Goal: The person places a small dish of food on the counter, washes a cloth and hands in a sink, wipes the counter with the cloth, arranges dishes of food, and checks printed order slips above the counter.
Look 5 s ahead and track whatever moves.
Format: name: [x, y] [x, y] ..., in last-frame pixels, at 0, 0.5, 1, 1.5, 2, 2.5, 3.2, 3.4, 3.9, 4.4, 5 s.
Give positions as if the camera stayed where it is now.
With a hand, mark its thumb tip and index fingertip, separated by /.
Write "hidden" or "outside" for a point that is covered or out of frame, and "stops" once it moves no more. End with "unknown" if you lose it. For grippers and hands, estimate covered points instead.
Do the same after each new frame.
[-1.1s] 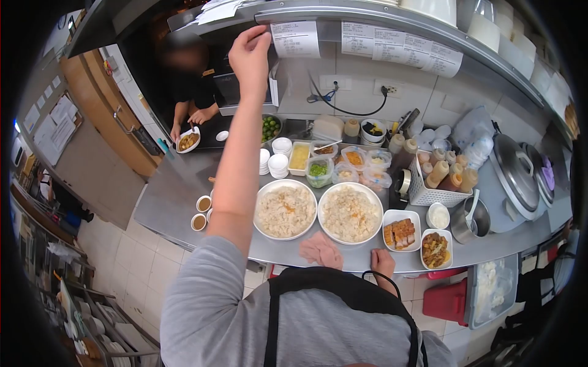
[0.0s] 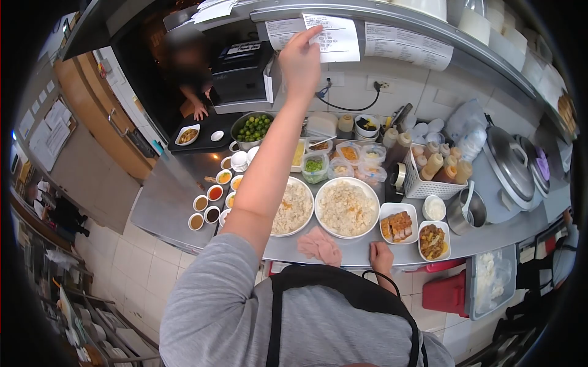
white printed order slip: [333, 39] [328, 40] [321, 33] stops
white printed order slip: [380, 40] [380, 40] [383, 40] [363, 51] [361, 37] stops
white printed order slip: [411, 48] [411, 48] [411, 48] [411, 48] [411, 48] [411, 48] [387, 69] [388, 56] [388, 48] stops
white printed order slip: [438, 56] [438, 56] [438, 56] [438, 56] [438, 56] [438, 56] [438, 56] [438, 56] [438, 56] [422, 82] [415, 54]
left hand: [316, 45]/[318, 28] [310, 48]/[314, 33] [377, 54]/[379, 46] [343, 55]/[349, 38] [338, 66]/[335, 59] [395, 69]/[401, 57] [368, 71]/[375, 59] [366, 61]/[371, 48] [367, 55]/[360, 48] [370, 63]/[361, 55] [368, 66]/[358, 58]
right hand: [374, 242]/[375, 243] [374, 243]/[375, 244] [374, 242]/[375, 243] [374, 242]/[376, 244] [375, 242]/[376, 244] [375, 243]/[376, 244] [375, 243]/[377, 244] [375, 243]/[376, 243] [446, 103]/[449, 98] [434, 83]/[432, 71] [426, 57]/[423, 48]

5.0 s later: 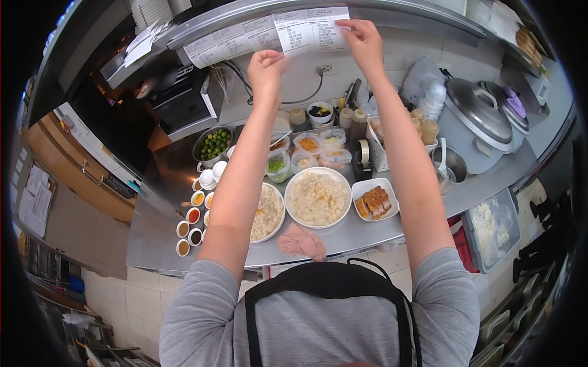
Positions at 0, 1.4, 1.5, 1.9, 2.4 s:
pink cleaning cloth: [301, 242] [301, 242] [301, 242] [308, 250] [318, 241]
left hand: [287, 56]/[275, 52] [294, 115]/[291, 107] [284, 144]/[282, 135] [249, 220]/[251, 218] [197, 220]/[198, 219]
right hand: [345, 28]/[339, 19] [303, 158]/[294, 165] [295, 196]/[293, 200] [314, 255]/[300, 245] [307, 248]/[298, 240]

